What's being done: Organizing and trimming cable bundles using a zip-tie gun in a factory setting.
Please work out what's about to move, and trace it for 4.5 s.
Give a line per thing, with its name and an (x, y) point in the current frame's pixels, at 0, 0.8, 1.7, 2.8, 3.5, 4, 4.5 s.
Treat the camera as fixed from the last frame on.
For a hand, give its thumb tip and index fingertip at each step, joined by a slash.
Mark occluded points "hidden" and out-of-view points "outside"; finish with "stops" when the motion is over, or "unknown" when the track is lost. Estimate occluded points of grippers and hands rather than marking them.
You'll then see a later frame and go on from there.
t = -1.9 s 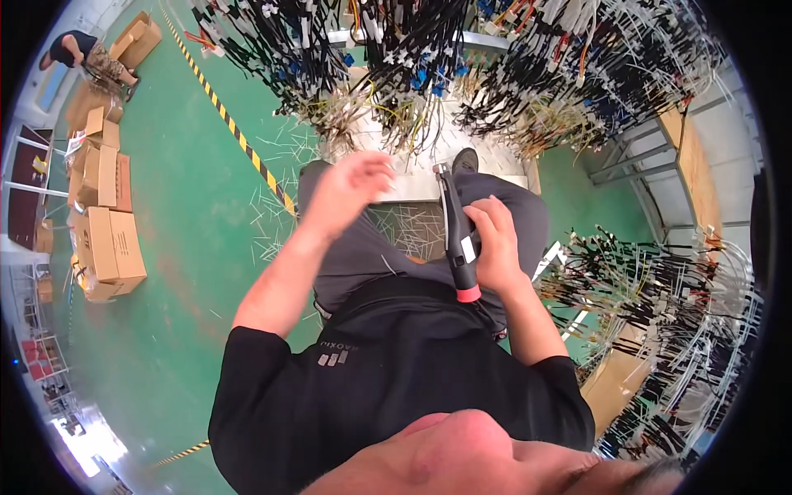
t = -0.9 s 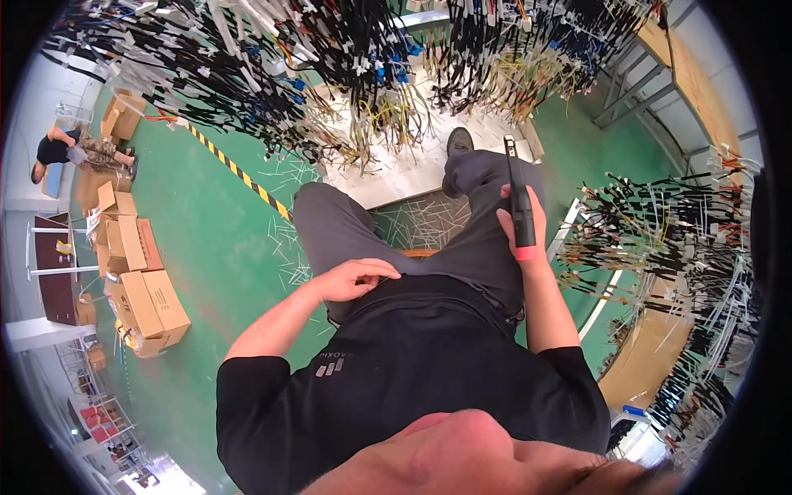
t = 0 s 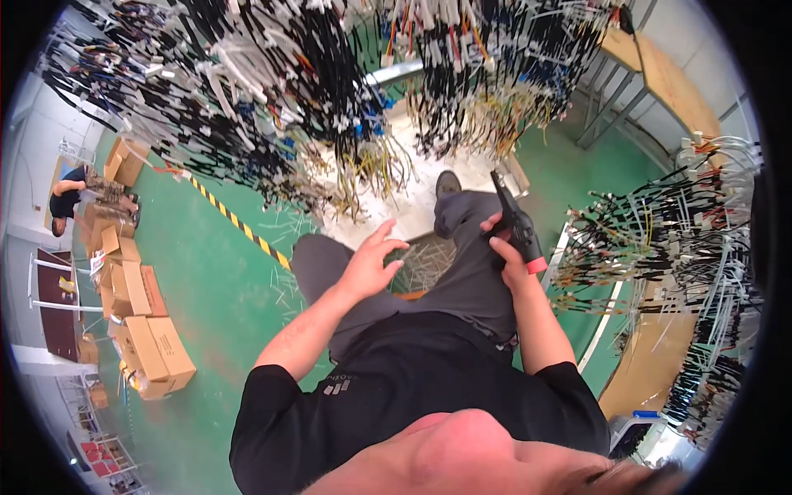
black zip-tie gun with red cap: (519, 228) (507, 220) (518, 219) (585, 301) (501, 42) (469, 45) hidden
metal rack loaded with cable harnesses: (371, 78) (371, 78) (371, 78) (371, 78) (395, 78) (378, 87) (395, 77)
left hand: (398, 263)/(404, 248) outside (346, 133)/(349, 121) (377, 218)/(382, 203) (368, 95)/(361, 79) (357, 90)/(358, 82) (353, 89)/(355, 80)
right hand: (490, 242)/(495, 218) (480, 239)/(481, 215) (492, 236)/(494, 212) (600, 289)/(607, 273) (486, 57)/(486, 50) (471, 57)/(471, 48) (479, 49)/(476, 49)

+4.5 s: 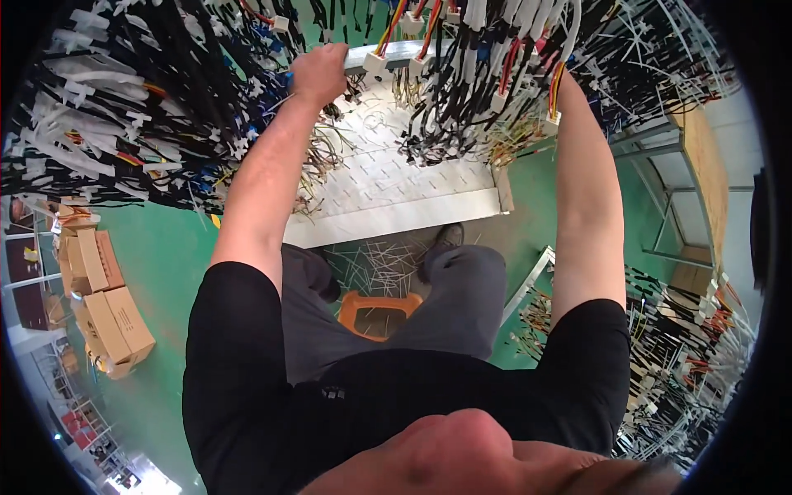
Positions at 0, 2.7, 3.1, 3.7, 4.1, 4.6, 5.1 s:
black zip-tie gun with red cap: hidden (453, 71) (491, 89) (519, 254) (506, 294) (489, 291) (502, 290)
metal rack loaded with cable harnesses: (384, 54) (337, 109) (282, 126) stops
black cable bundle with white sleeves and zip ties: (483, 31) (483, 31) (483, 31) (483, 31) (483, 31) (483, 31) (310, 26)
left hand: (326, 72)/(331, 60) (300, 162)/(284, 129) (324, 292)/(323, 282) (318, 292)/(315, 288) (315, 296)/(312, 293) outside outside
right hand: (506, 49)/(503, 48) (435, 88)/(447, 72) (479, 96)/(480, 84) (494, 276)/(494, 247) (483, 321)/(478, 284) (478, 321)/(459, 291) (486, 322)/(472, 289)

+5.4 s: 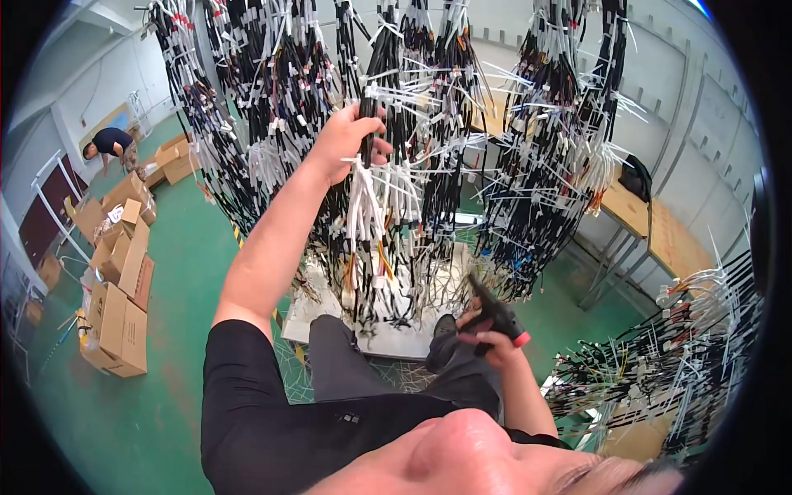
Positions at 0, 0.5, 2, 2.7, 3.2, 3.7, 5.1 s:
black zip-tie gun with red cap: (499, 314) (505, 96) (459, 116) (450, 93) (456, 73) (442, 86) (442, 111)
black cable bundle with white sleeves and zip ties: (365, 186) (368, 185) (370, 182) (332, 177) (321, 178) (322, 179) (334, 179)
left hand: (376, 118)/(381, 115) (376, 104)/(369, 101) (365, 121)/(361, 113) (351, 101)/(353, 107) (338, 90)/(351, 98) (342, 92)/(355, 100) (353, 98)/(368, 102)
right hand: (481, 335)/(476, 303) (485, 132)/(480, 104) (460, 127)/(451, 98) (439, 123)/(423, 99) (444, 107)/(426, 82) (430, 120)/(409, 84) (437, 129)/(418, 105)

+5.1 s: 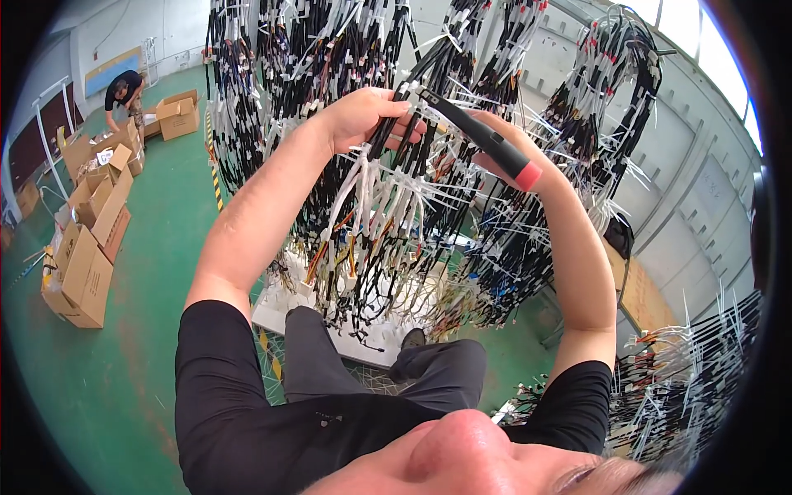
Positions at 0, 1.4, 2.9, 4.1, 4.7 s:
black zip-tie gun with red cap: (486, 140) (484, 147) (507, 197) (486, 217) (480, 220)
black cable bundle with white sleeves and zip ties: (368, 176) (362, 174) (399, 190) (398, 190) (386, 186)
left hand: (408, 104)/(418, 112) (407, 119)/(405, 111) (416, 192)/(412, 179) (418, 196)/(409, 178) (417, 197)/(405, 179)
right hand: (478, 154)/(466, 128) (468, 163)/(475, 154) (484, 225)/(478, 202) (474, 227)/(462, 196) (492, 223)/(478, 192)

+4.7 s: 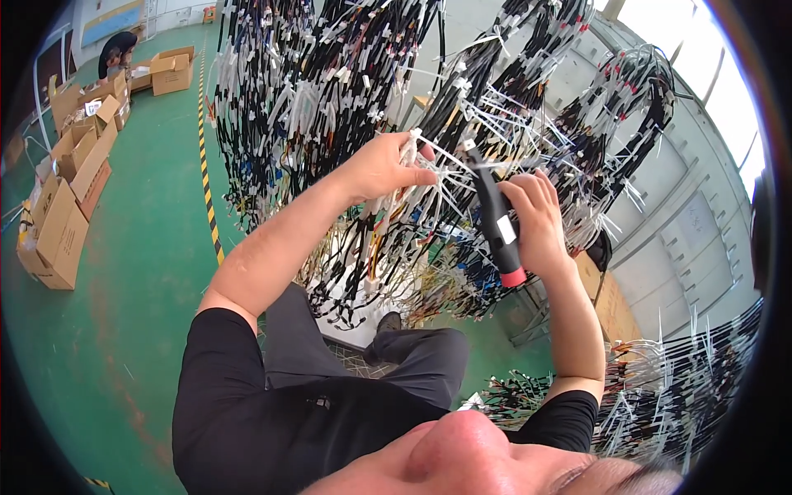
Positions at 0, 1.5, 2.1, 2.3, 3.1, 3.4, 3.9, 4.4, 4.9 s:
black zip-tie gun with red cap: (495, 214) (523, 197) (484, 219) (489, 216) (494, 202) (481, 212) (476, 218) (499, 221) (494, 221)
black cable bundle with white sleeves and zip ties: (406, 167) (421, 173) (418, 172) (409, 170) (394, 170) stops
left hand: (437, 183)/(424, 163) (430, 184)/(430, 119) (425, 182)/(425, 124) (425, 177)/(424, 146) (404, 171)/(413, 152) (408, 175)/(420, 144) (408, 176)/(428, 147) (415, 182)/(416, 170) (408, 179)/(422, 168)
right hand: (505, 218)/(499, 187) (502, 225)/(495, 194) (498, 219)/(496, 197) (497, 218)/(499, 188) (475, 219)/(469, 196) (468, 222)/(462, 193) (471, 220)/(475, 207) (483, 235)/(478, 209) (474, 239)/(469, 214)

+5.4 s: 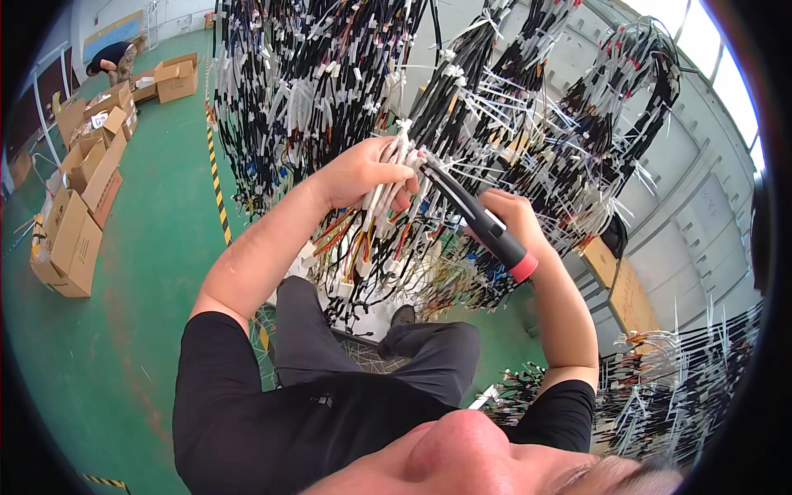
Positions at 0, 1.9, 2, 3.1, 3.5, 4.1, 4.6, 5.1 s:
black zip-tie gun with red cap: (484, 223) (523, 223) (522, 222) (494, 237) (492, 213) (519, 205) (503, 185) (556, 151)
black cable bundle with white sleeves and zip ties: (395, 161) (431, 172) (429, 172) (424, 170) (412, 170) (429, 170) (444, 175) (443, 178)
left hand: (410, 171)/(422, 158) (441, 185)/(437, 168) (442, 184)/(443, 175) (434, 181)/(429, 155) (426, 155)/(429, 161) (454, 102)/(471, 117) (496, 129)/(487, 122) (487, 111)/(492, 115)
right hand: (468, 229)/(481, 215) (502, 247)/(502, 216) (501, 247)/(501, 216) (501, 232)/(504, 228) (507, 213)/(503, 180) (508, 206)/(514, 172) (525, 194)/(526, 163) (529, 165)/(536, 142)

